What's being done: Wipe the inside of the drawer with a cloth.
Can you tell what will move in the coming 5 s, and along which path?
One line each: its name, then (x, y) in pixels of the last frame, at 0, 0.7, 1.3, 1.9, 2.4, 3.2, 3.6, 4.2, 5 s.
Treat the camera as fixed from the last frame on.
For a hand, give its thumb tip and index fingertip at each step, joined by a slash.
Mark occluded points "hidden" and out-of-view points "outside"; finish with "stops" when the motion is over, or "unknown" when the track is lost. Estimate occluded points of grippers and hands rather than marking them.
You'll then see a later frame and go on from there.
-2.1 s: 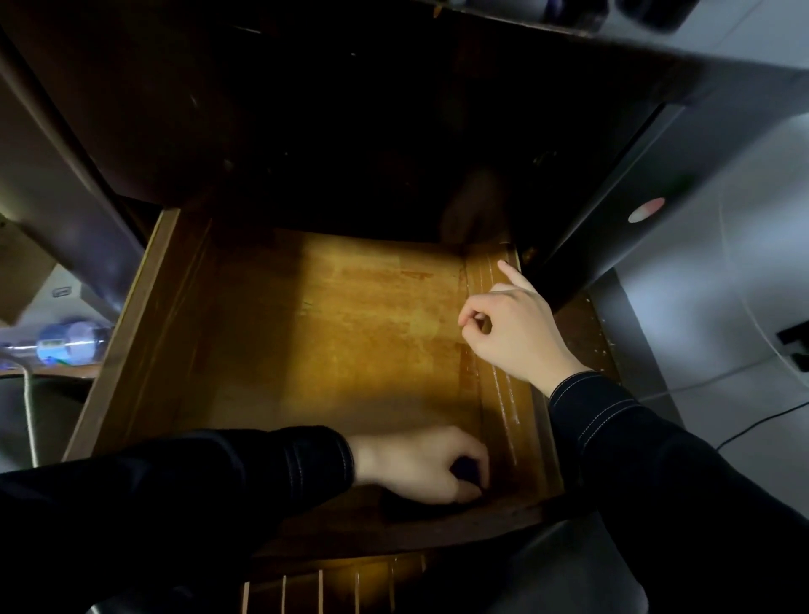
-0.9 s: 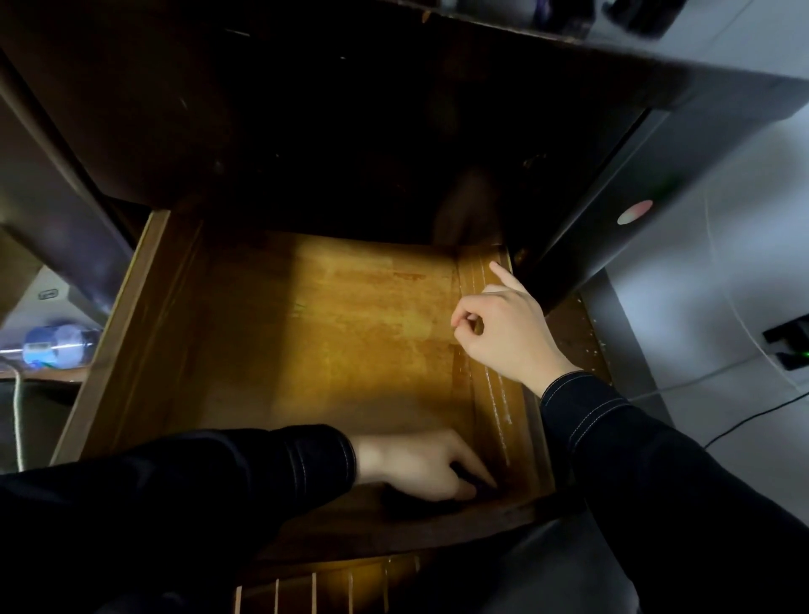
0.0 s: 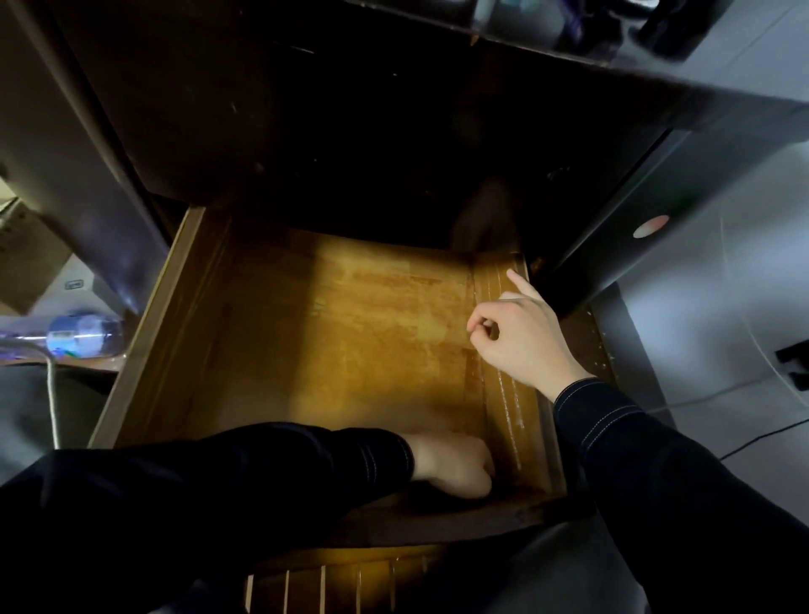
purple cloth: (442, 498) (425, 494) (301, 448) (307, 355) (304, 324) (245, 248) (235, 244) (242, 256) (237, 263)
left hand: (477, 478)/(482, 483) (468, 478)/(463, 485) (352, 428)/(338, 438) (280, 291)/(307, 292) (210, 250)/(192, 237) (200, 256)/(193, 238) stops
right hand: (478, 322)/(473, 335) (475, 318)/(472, 333) (456, 341)/(455, 354) (290, 341)/(311, 290) (283, 309)/(306, 284) (257, 253)/(247, 241) (244, 252)/(237, 235) (257, 270)/(251, 237) (254, 275)/(248, 236)

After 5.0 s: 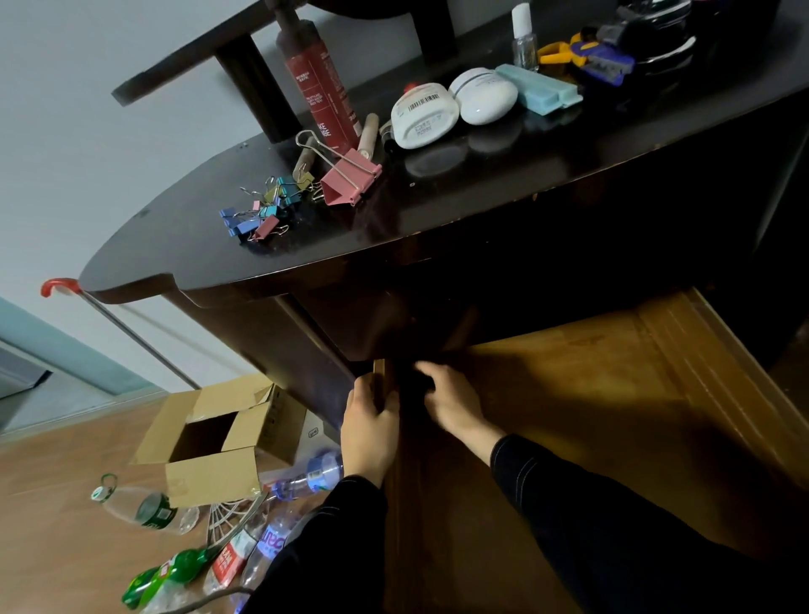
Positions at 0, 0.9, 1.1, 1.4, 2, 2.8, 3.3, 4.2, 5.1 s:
purple cloth: (415, 386) (410, 393) (418, 389) (420, 404) (403, 383) (418, 417) (430, 434) (414, 403) (402, 408)
left hand: (393, 394)/(382, 379) (392, 395)/(383, 380) (393, 394)/(383, 381) (383, 385)/(385, 379) (374, 391)/(385, 391) (372, 391)/(381, 388) stops
right hand: (430, 391)/(416, 361) (419, 403)/(404, 368) (431, 394)/(418, 361) (433, 410)/(413, 380) (414, 397)/(400, 362) (424, 429)/(408, 408) (433, 419)/(421, 407) (429, 410)/(411, 376) (416, 424)/(399, 388)

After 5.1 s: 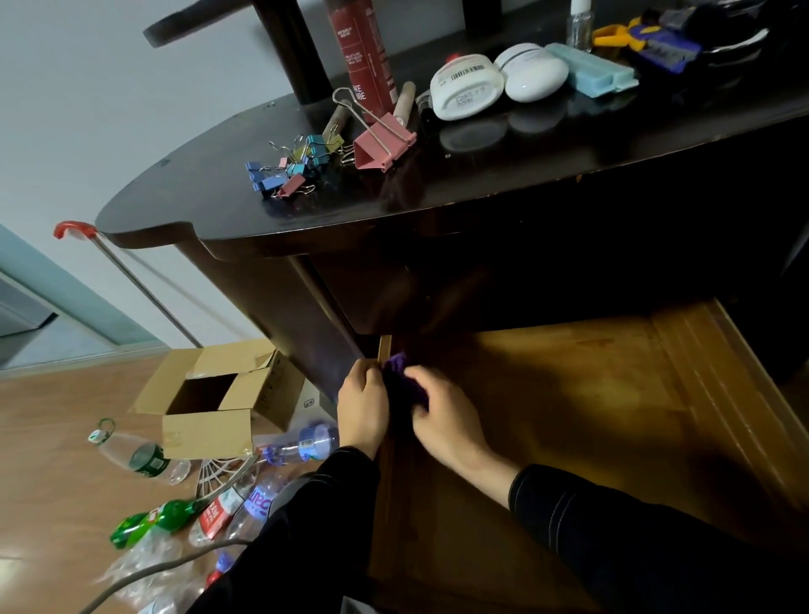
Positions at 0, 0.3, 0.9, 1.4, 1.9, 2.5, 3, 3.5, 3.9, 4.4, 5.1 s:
purple cloth: (403, 386) (416, 386) (410, 413) (422, 430) (419, 395) (416, 440) (419, 425) (416, 420) (419, 417) (411, 444) (417, 443)
left hand: (371, 369)/(386, 366) (371, 368)/(387, 368) (368, 369)/(384, 370) (368, 369)/(384, 367) (367, 369)/(384, 374) (367, 368)/(384, 371) (367, 370)/(384, 375) (367, 369)/(383, 375) (374, 383)/(388, 391) (371, 382)/(385, 394) (366, 383)/(382, 394)
right hand: (415, 404)/(403, 366) (430, 400)/(417, 365) (420, 431)/(405, 392) (434, 431)/(411, 402) (427, 414)/(408, 382) (432, 450)/(405, 426) (439, 433)/(412, 412) (416, 439)/(400, 409) (422, 439)/(408, 400) (417, 464)/(398, 422) (419, 463)/(401, 430)

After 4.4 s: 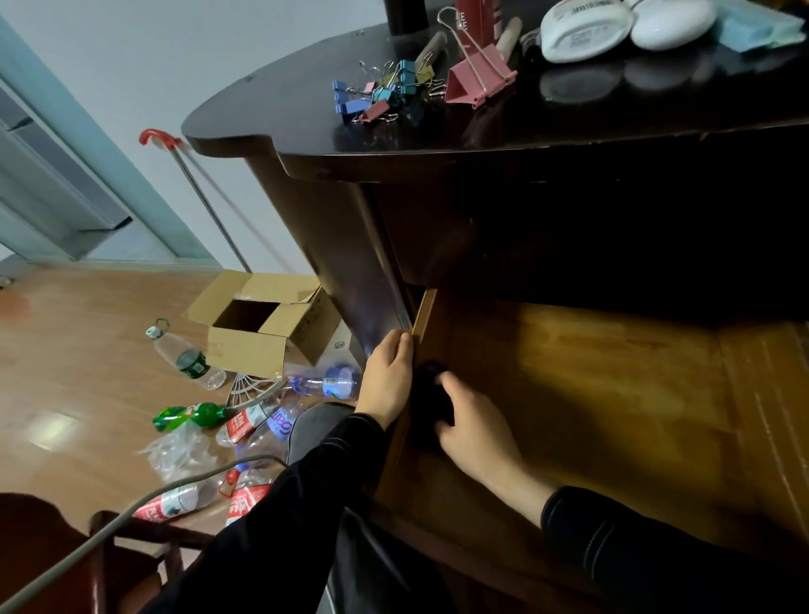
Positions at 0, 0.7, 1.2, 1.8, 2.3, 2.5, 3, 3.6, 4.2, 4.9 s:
purple cloth: (434, 399) (441, 398) (436, 419) (457, 385) (434, 468) (448, 401) (428, 474) (430, 433) (430, 416) (424, 431)
right hand: (436, 418)/(426, 376) (439, 417)/(428, 382) (449, 428)/(426, 396) (457, 402)/(447, 369) (448, 478)/(418, 459) (461, 410)/(447, 380) (446, 483)/(426, 462) (416, 444)/(415, 426) (411, 428)/(412, 410) (409, 441)/(410, 423)

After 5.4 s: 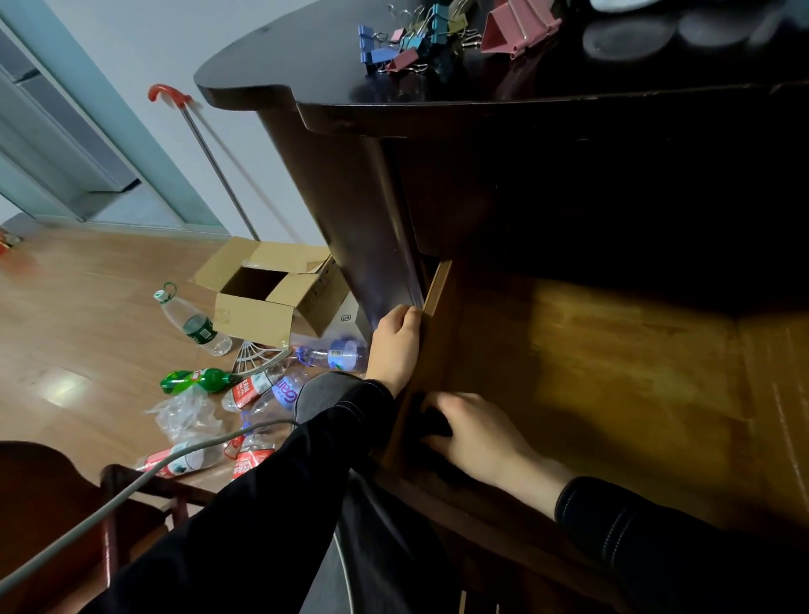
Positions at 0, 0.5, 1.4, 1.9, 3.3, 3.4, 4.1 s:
purple cloth: (430, 424) (427, 419) (428, 444) (445, 433) (444, 459) (451, 420) (440, 432)
right hand: (420, 433)/(418, 419) (409, 433)/(417, 421) (416, 458)/(412, 435) (428, 428)/(433, 409) (421, 451)/(421, 432) (435, 403)/(436, 385) (440, 430)/(433, 400)

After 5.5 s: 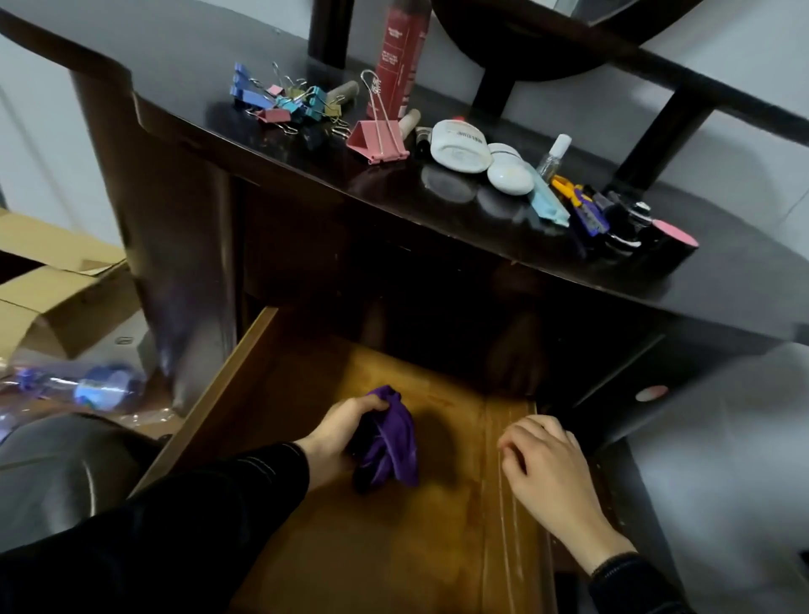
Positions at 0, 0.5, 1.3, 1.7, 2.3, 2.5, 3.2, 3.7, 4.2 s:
purple cloth: (384, 441) (419, 444) (479, 415) stops
left hand: (389, 406)/(391, 415) (434, 416)/(421, 403) (472, 397)/(473, 394) (473, 400)/(475, 395) (485, 381)/(485, 382) (474, 409)/(488, 405) (486, 404)/(492, 396) (483, 410)/(491, 398) (481, 412)/(493, 401)
right hand: (505, 452)/(497, 452) (524, 440)/(528, 413) stops

